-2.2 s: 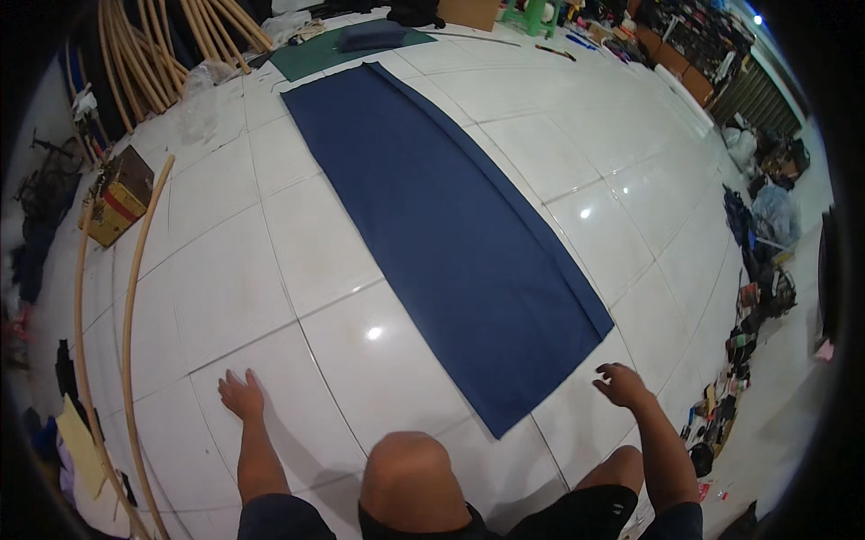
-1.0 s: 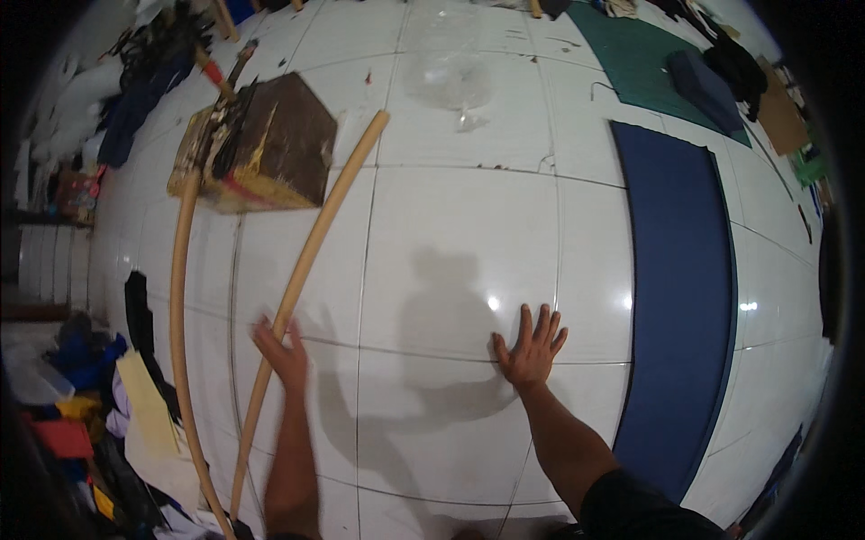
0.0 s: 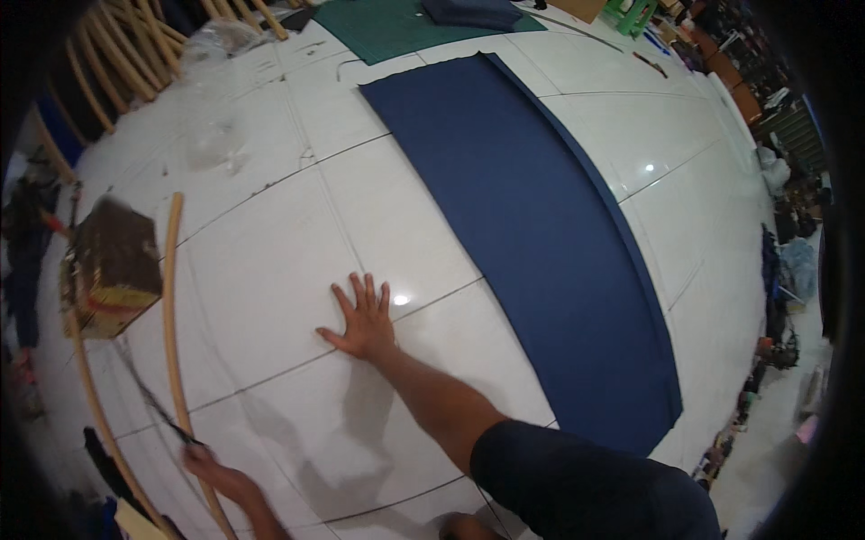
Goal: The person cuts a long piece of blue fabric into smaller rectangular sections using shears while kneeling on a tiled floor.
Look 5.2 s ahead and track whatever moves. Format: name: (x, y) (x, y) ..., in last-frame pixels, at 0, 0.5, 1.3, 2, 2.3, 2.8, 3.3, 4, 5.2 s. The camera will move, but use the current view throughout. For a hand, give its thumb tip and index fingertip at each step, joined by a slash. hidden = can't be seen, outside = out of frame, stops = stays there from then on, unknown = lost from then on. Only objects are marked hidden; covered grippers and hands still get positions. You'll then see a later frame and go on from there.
black-handled tailor's shears: (168, 420) outside (678, 498) (644, 455) (645, 445) (652, 400) (623, 496) (608, 505) (607, 504)
left hand: (193, 446)/(186, 438) outside (628, 509)/(631, 490) (594, 484)/(574, 481) (594, 477)/(587, 470) (594, 484)/(579, 479) (592, 494)/(587, 496) (598, 495)/(591, 502) (599, 495)/(592, 504)
right hand: (329, 326)/(343, 284) (514, 528)/(504, 518) (660, 503)/(637, 499) (625, 472)/(621, 464) (634, 460)/(645, 448) (641, 420)/(658, 407) (624, 511)/(623, 509) outside outside

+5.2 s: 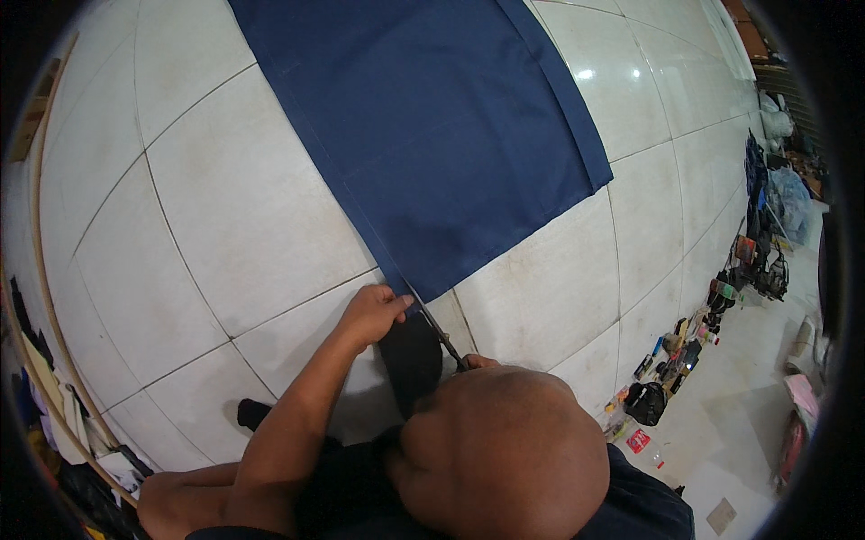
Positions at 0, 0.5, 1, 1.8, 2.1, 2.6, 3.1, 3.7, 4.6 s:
black-handled tailor's shears: (441, 333) (430, 327) (416, 310) (406, 292) (395, 278) (391, 272) (387, 276) (371, 245) (338, 187)
left hand: (412, 298)/(400, 316) (408, 302)/(395, 317) (404, 303)/(390, 318) (399, 304)/(391, 311) (399, 305)/(393, 311) (395, 312)/(387, 275) (402, 320)/(394, 275) (405, 321)/(387, 275) (415, 321)/(392, 276)
right hand: (458, 426)/(464, 433) (439, 366)/(440, 366) (426, 351)/(430, 356) (410, 332)/(420, 340) (399, 316)/(408, 322) (399, 310)/(413, 327) (390, 316)/(403, 325) (372, 284)/(392, 293) (330, 228)/(362, 248)

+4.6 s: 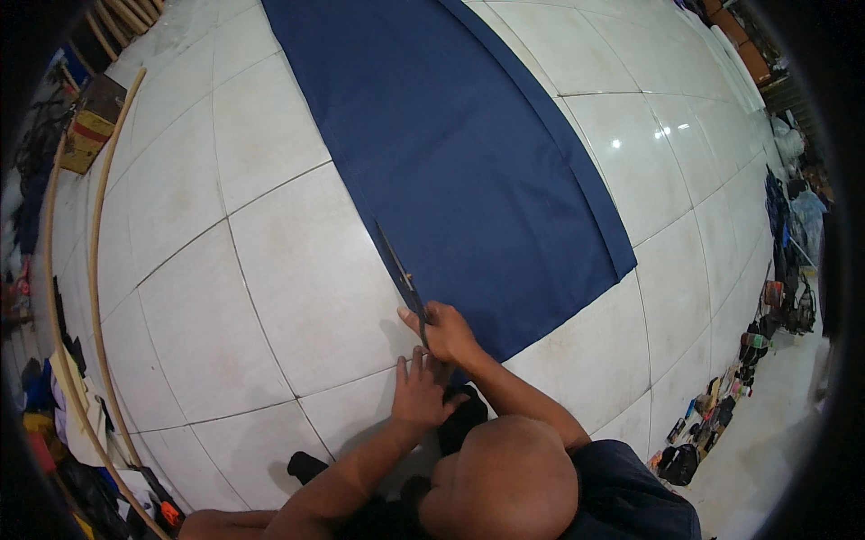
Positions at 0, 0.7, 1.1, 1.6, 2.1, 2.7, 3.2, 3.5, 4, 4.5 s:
black-handled tailor's shears: (407, 278) (385, 238) (373, 213) (357, 182) (343, 156) (329, 129) (318, 111) (314, 99) (310, 95) (316, 102)
left hand: (466, 394)/(448, 355) (465, 395)/(453, 357) (465, 396)/(453, 359) (465, 401)/(457, 360) (466, 403)/(459, 368) (468, 407)/(462, 373) (467, 408)/(463, 373) (469, 408)/(463, 376) (317, 170)/(301, 157) (329, 162)/(312, 142)
right hand: (400, 312)/(424, 330) (375, 264)/(397, 288) (361, 238)/(386, 263) (345, 204)/(367, 230) (332, 176)/(353, 202) (316, 146)/(337, 169) (306, 125)/(324, 148) (300, 110)/(316, 134) (300, 109)/(316, 129) (305, 115)/(321, 140)

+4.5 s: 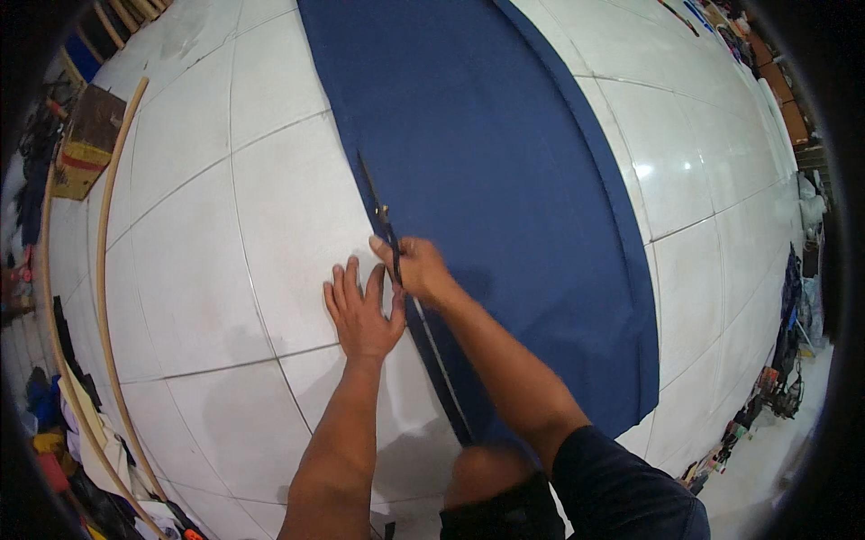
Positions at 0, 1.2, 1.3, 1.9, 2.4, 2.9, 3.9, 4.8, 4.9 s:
black-handled tailor's shears: (383, 213) (365, 176) (360, 170) (347, 126) (339, 99) (329, 77) (330, 73) (318, 49) (318, 47)
left hand: (395, 296)/(374, 265) (408, 316)/(387, 293) (408, 316)/(385, 293) (410, 317)/(389, 293) (413, 323)/(390, 294) (413, 323)/(389, 293) (328, 127)/(320, 106) (333, 130)/(322, 114) (333, 129)/(322, 114)
right hand: (370, 239)/(388, 267) (350, 202)/(372, 237) (347, 193)/(369, 228) (332, 148)/(354, 183) (324, 116)/(343, 150) (313, 92)/(333, 118) (315, 87)/(332, 112) (306, 60)/(320, 86) (305, 59)/(320, 84)

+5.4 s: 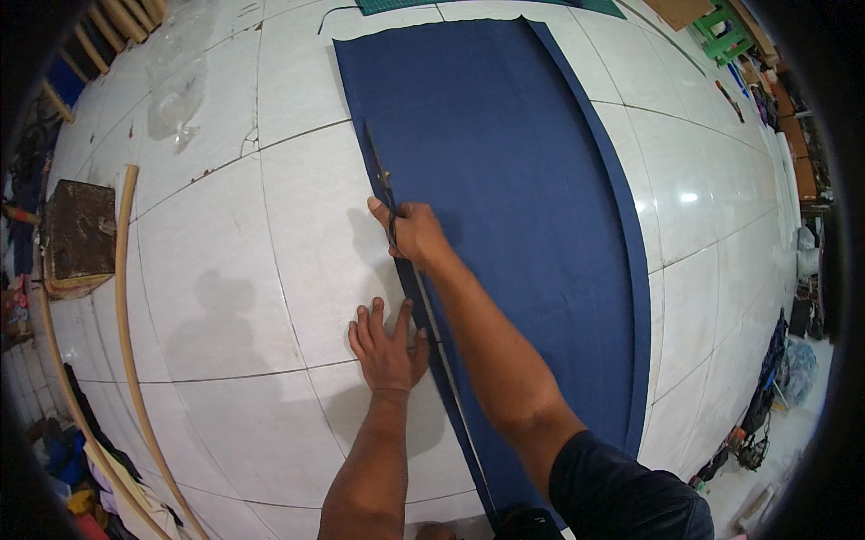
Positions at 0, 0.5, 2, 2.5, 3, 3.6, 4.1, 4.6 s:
black-handled tailor's shears: (384, 178) (373, 148) (350, 84) (384, 150) (553, 403) (532, 375) (600, 468) (592, 502)
narrow blue fabric strip: (419, 317) (419, 317) (419, 317) (401, 263) (394, 311) (200, 398) (204, 472) (204, 472)
left hand: (419, 332)/(403, 304) (419, 334)/(407, 306) (424, 339)/(408, 312) (430, 334)/(409, 308) (400, 321)/(389, 309) unknown
right hand: (368, 198)/(386, 233) (357, 166)/(376, 200) (334, 96)/(350, 120) (374, 204)/(407, 204) (538, 419)/(559, 402) (530, 404)/(556, 382) (584, 487)/(599, 475) (576, 517)/(581, 507)

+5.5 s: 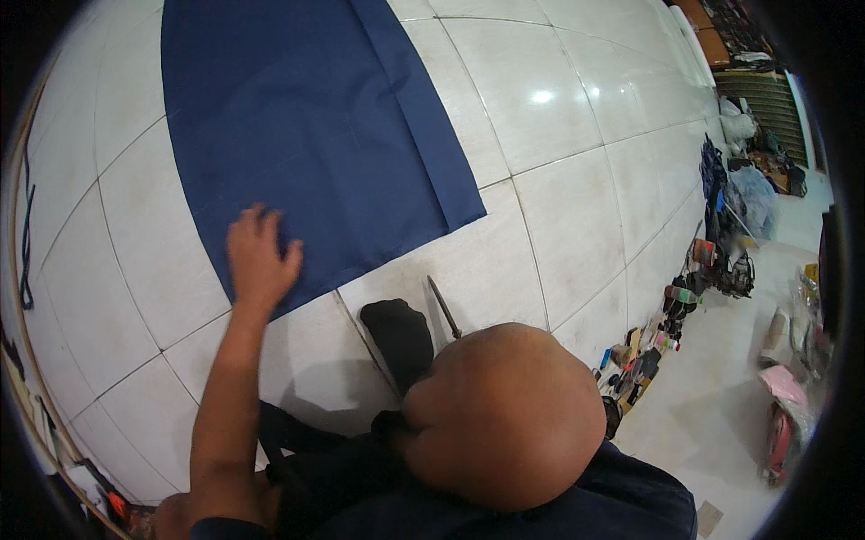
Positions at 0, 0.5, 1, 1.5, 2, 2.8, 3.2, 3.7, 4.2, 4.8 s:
black-handled tailor's shears: (451, 324) (426, 306) (423, 304) (421, 301) (421, 302) (412, 283) (405, 277) (403, 271) (400, 265) (401, 260)
left hand: (294, 245)/(275, 215) (395, 266)/(392, 253) (395, 266)/(393, 258) (395, 265)/(394, 258) (395, 262)/(394, 259) (393, 268)/(394, 261) (391, 269)/(392, 263) (391, 275)/(390, 269) (393, 291)/(393, 273) (402, 306)/(395, 274)
right hand: (448, 360)/(456, 365) (427, 343)/(438, 348) (426, 343)/(433, 345) (423, 338)/(429, 340) (419, 338)/(432, 347) (412, 320)/(421, 327) (407, 313)/(416, 325) (406, 303)/(412, 317) (404, 295)/(411, 313) (403, 293)/(412, 308)

